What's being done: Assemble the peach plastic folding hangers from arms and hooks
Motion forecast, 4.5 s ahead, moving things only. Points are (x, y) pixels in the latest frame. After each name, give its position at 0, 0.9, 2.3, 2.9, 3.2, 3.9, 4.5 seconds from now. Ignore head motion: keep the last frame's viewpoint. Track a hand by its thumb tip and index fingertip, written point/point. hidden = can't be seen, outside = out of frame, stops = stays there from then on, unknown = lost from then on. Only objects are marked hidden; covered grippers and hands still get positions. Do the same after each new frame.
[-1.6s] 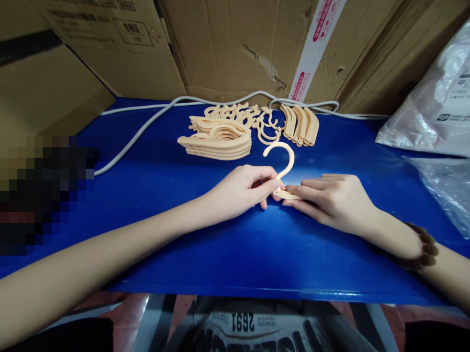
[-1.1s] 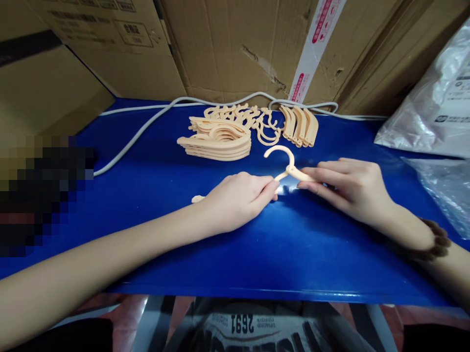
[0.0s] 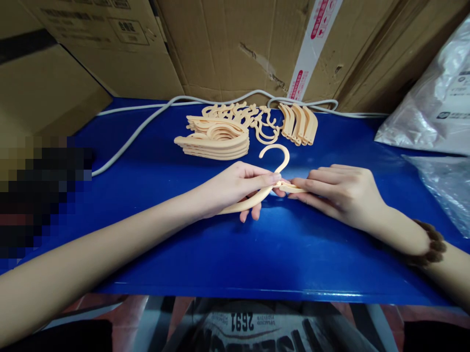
left hand: (284, 177)/(291, 192) (286, 192)/(288, 199) (286, 188)/(289, 197) (284, 189)/(287, 200) (286, 189)/(288, 197) (286, 193)/(287, 200) (292, 200)/(285, 206)
right hand: (297, 193)/(292, 185) (298, 192)/(294, 184) (295, 196)/(293, 187) (295, 195)/(291, 186) (296, 194)/(292, 185) (295, 195)/(289, 187) (290, 199)/(288, 193)

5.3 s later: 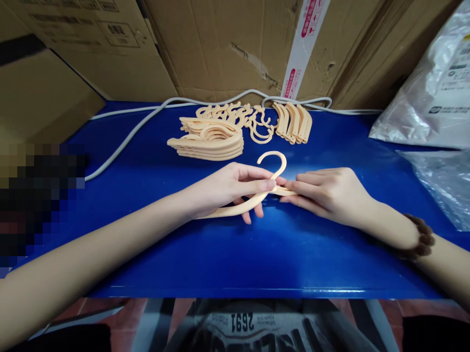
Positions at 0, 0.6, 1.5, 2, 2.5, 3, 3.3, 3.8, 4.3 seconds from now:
left hand: (278, 186)/(290, 185) (278, 187)/(287, 189) (278, 190)/(281, 189) (277, 183)/(285, 179) (277, 179)/(278, 195) (273, 193)/(254, 192) (271, 192)/(252, 194) (272, 195)/(254, 196) (273, 195)/(256, 194)
right hand: (286, 199)/(281, 187) (287, 199)/(281, 187) (284, 199)/(286, 191) (284, 200)/(280, 191) (284, 195)/(283, 192) (287, 191)/(289, 182) (290, 186)/(284, 172) (304, 170)/(289, 163) (297, 178)/(284, 170)

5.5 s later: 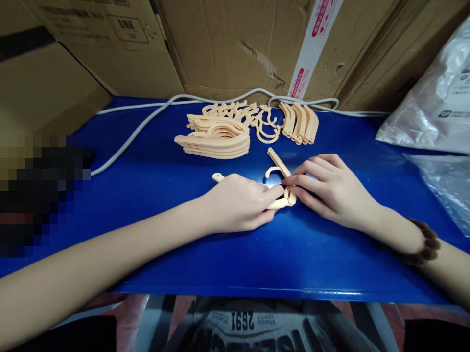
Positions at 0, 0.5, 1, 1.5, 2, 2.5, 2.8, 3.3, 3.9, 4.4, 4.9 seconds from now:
peach folding hanger with hook: (288, 197) (290, 199) (291, 199) (290, 199) (291, 195) (293, 191) (286, 181) (286, 181) (288, 181) stops
left hand: (271, 206)/(274, 196) (282, 212)/(279, 208) (282, 206)/(278, 205) (282, 203)/(275, 201) (280, 199)/(277, 195) (280, 195)/(289, 185) (220, 90)/(224, 47) (216, 122)/(223, 119) (214, 112)/(220, 111) (210, 88)/(221, 116) (225, 116)/(220, 107)
right hand: (293, 191)/(285, 185) (295, 191)/(290, 191) (296, 187)/(294, 190) (295, 188)/(291, 189) (300, 186)/(292, 185) (301, 183)/(297, 178) (292, 200)/(287, 192) (293, 201)/(292, 196) (295, 199)/(295, 198) (295, 199)/(294, 197) (298, 196)/(298, 197)

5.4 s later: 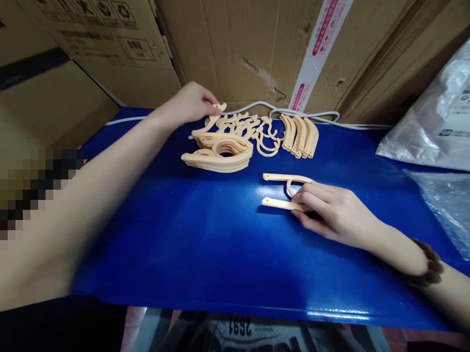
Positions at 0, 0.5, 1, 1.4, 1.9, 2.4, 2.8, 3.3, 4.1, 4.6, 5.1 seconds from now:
peach folding hanger with hook: (292, 191) (319, 175) (314, 184) (316, 184) (313, 184) (311, 182) (311, 182) (308, 183) stops
small peach hanger end clip: (215, 113) (286, 155) (265, 197) (268, 199) (266, 204) (268, 197) (267, 198) (264, 200) (269, 205) (269, 208) (268, 210)
left hand: (227, 111)/(220, 110) (289, 161)/(284, 156) (275, 198)/(262, 207) (269, 200)/(264, 208) (275, 209)/(267, 210) (277, 209)/(265, 199) (278, 208)/(264, 201) (279, 208)/(264, 204) (275, 213)/(261, 206) (273, 213)/(256, 205) (274, 209)/(255, 205)
right hand: (297, 211)/(298, 213) (301, 215)/(306, 221) (292, 214)/(281, 202) (294, 215)/(283, 202) (292, 217)/(280, 203) (294, 213)/(281, 198) (293, 213)/(280, 197) (292, 215)/(279, 200) (290, 216)/(280, 203) (292, 216)/(279, 201) (293, 216)/(275, 202)

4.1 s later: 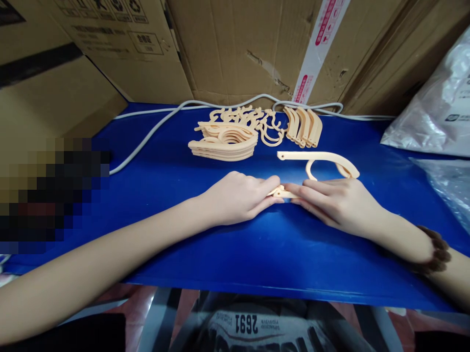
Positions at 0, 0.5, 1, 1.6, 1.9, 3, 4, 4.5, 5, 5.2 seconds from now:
peach folding hanger with hook: (314, 168) (314, 168) (312, 168) (310, 172) (310, 174) (330, 181) (331, 197) (338, 209) (324, 215) (315, 199)
small peach hanger end clip: (275, 192) (275, 193) (275, 194) (277, 195) (278, 195) (268, 184) (245, 213) (234, 221) (236, 203) (235, 193)
left hand: (281, 199)/(267, 193) (280, 197)/(262, 191) (281, 193)/(261, 191) (285, 194)/(261, 194) (286, 195)/(262, 194) (280, 183)/(257, 184) (276, 236)/(248, 227) (282, 263)/(251, 242) (280, 231)/(255, 218) (277, 210)/(254, 207)
right hand: (297, 199)/(286, 189) (299, 200)/(285, 187) (299, 199)/(281, 187) (300, 200)/(278, 188) (301, 201)/(279, 188) (327, 160)/(319, 157) (324, 171)/(320, 168) (343, 151)/(335, 165) (328, 193)/(306, 189) (312, 193)/(296, 177)

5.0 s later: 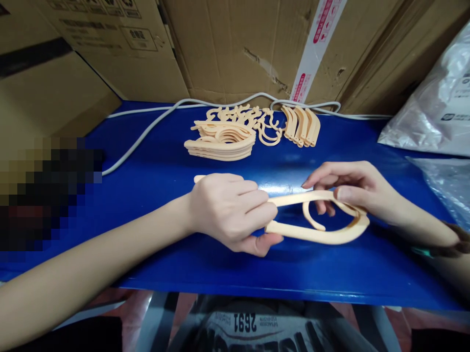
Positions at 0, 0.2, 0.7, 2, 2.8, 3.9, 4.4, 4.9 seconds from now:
peach folding hanger with hook: (323, 215) (313, 199) (311, 187) (309, 181) (305, 184) (301, 183) (290, 200) (276, 201)
small peach hanger end clip: (234, 203) (233, 193) (250, 190) (264, 177) (269, 190) hidden (276, 174) (278, 177)
left hand: (279, 232)/(253, 219) (275, 210)/(252, 207) (262, 207)/(264, 207) (271, 192)/(277, 173) (254, 186)/(287, 188) (269, 192)/(281, 191) (278, 199)/(283, 193) (273, 195)/(274, 199)
right hand: (327, 193)/(304, 189) (311, 193)/(294, 177) (315, 170)/(305, 179) (307, 169)/(299, 164) (304, 174)/(297, 164) (302, 178)/(295, 175) (305, 198)/(291, 196) (288, 213)/(281, 205)

